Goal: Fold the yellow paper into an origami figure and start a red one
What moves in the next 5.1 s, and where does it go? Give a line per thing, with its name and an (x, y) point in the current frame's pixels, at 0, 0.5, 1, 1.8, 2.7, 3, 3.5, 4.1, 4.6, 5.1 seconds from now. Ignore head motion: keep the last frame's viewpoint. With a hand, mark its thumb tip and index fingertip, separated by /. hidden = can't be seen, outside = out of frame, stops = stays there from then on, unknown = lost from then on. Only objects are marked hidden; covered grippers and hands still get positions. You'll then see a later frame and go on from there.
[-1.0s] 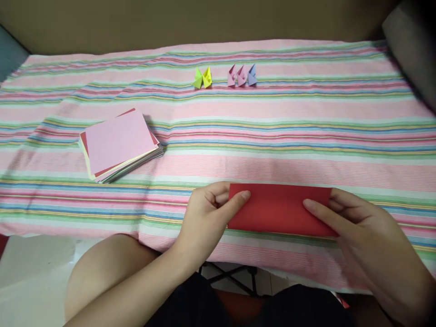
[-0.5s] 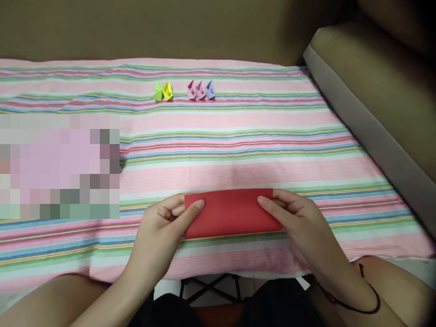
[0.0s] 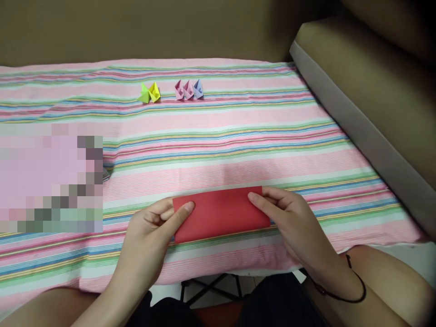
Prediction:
red paper sheet: (221, 213) (221, 215) (223, 214) (229, 283) hidden hidden hidden hidden hidden hidden
left hand: (192, 207)/(196, 206) (193, 207)/(195, 206) (195, 205)/(194, 209) (215, 240)/(216, 233) unknown
right hand: (250, 196)/(245, 199) (252, 195)/(251, 208) (251, 194)/(248, 207) (221, 243)/(219, 241) unknown

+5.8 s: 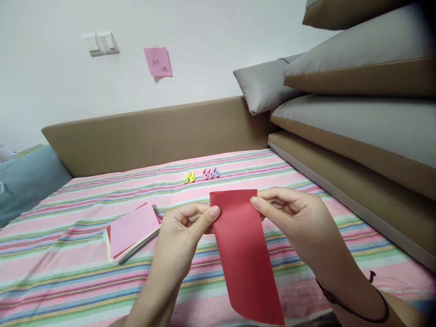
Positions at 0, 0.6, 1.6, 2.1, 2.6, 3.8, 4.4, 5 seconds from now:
red paper sheet: (245, 253) (245, 255) (244, 255) (244, 258) (246, 247) (235, 208) (238, 245) (241, 248)
left hand: (222, 208)/(225, 221) (218, 206)/(219, 214) (220, 207)/(219, 219) (215, 203)/(219, 216) (220, 208)/(220, 217) (234, 208)/(231, 195) (243, 222)/(235, 216) (244, 225)/(236, 220)
right hand: (250, 199)/(252, 209) (249, 203)/(251, 213) (246, 206)/(246, 214) (246, 205)/(246, 214) (248, 203)/(249, 212) (242, 205)/(242, 215) (250, 216)/(247, 219) (253, 217)/(249, 222)

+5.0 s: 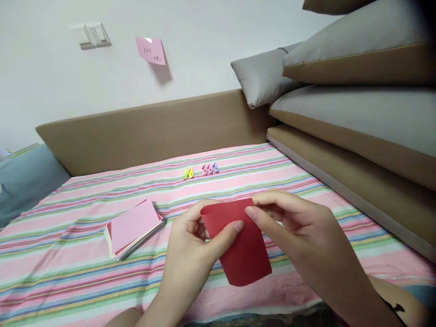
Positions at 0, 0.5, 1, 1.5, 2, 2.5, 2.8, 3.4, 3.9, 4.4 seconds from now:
left hand: (241, 219)/(233, 213) (241, 220)/(233, 216) (241, 219)/(234, 216) (241, 220)/(234, 217) (241, 220)/(234, 218) (242, 220)/(234, 217) (242, 218)/(233, 214) (222, 201)/(220, 205) (218, 197)/(218, 208) (213, 195)/(210, 204)
right hand: (250, 210)/(246, 216) (249, 209)/(248, 213) (249, 210)/(249, 214) (250, 210)/(248, 215) (249, 209)/(248, 215) (249, 208)/(245, 213) (247, 205)/(245, 215) (247, 193)/(247, 202) (246, 193)/(245, 202) (242, 195)/(243, 202)

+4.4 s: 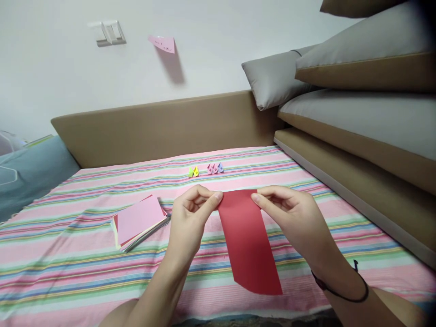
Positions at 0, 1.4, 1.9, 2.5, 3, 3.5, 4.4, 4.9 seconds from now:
red paper sheet: (249, 241) (252, 234) (256, 228) (260, 212) (262, 201) (251, 222) (244, 220) (251, 218)
left hand: (222, 193)/(219, 203) (238, 208)/(233, 219) (243, 213)/(235, 223) (251, 223)/(241, 227) (245, 218)/(239, 222) (230, 209)/(231, 215) (232, 212)/(240, 213) (211, 207)/(215, 210)
right hand: (252, 195)/(251, 202) (261, 188)/(258, 193) (266, 184)/(263, 188) (277, 177)/(274, 178) (284, 172)/(280, 173) (255, 199)/(248, 187) (248, 206)/(243, 213) (262, 200)/(257, 208)

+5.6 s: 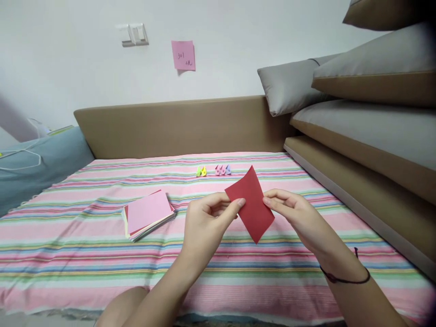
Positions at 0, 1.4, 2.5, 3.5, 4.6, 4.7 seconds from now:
red paper sheet: (250, 204) (252, 213) (256, 225) (252, 220) (259, 209) (259, 215)
left hand: (244, 200)/(243, 212) (236, 204)/(242, 210) (248, 211)/(252, 215) (244, 213)/(248, 219) (248, 202)/(246, 205) (253, 206)/(251, 206)
right hand: (262, 198)/(257, 201) (269, 204)/(264, 206) (263, 209)/(257, 214) (265, 209)/(257, 212) (276, 199)/(274, 212) (276, 201)/(277, 215)

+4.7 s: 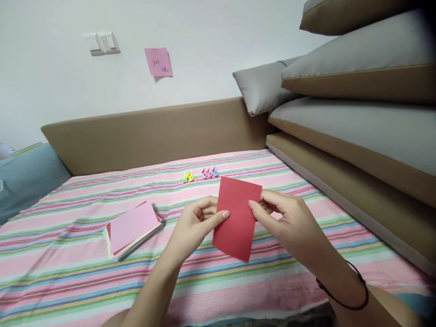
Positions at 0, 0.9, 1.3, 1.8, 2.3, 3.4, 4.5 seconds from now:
red paper sheet: (237, 218) (235, 213) (236, 200) (238, 195) (238, 193) (244, 205) (232, 205)
left hand: (231, 210)/(231, 209) (222, 201)/(227, 209) (233, 211)/(227, 193) (237, 216)/(233, 193) (233, 216)/(228, 190) (232, 224)/(228, 194) (229, 220)/(226, 193)
right hand: (251, 202)/(253, 216) (250, 203)/(242, 209) (248, 196)/(247, 206) (250, 192)/(245, 197) (254, 189)/(247, 195) (261, 193)/(258, 206) (255, 210)/(253, 219)

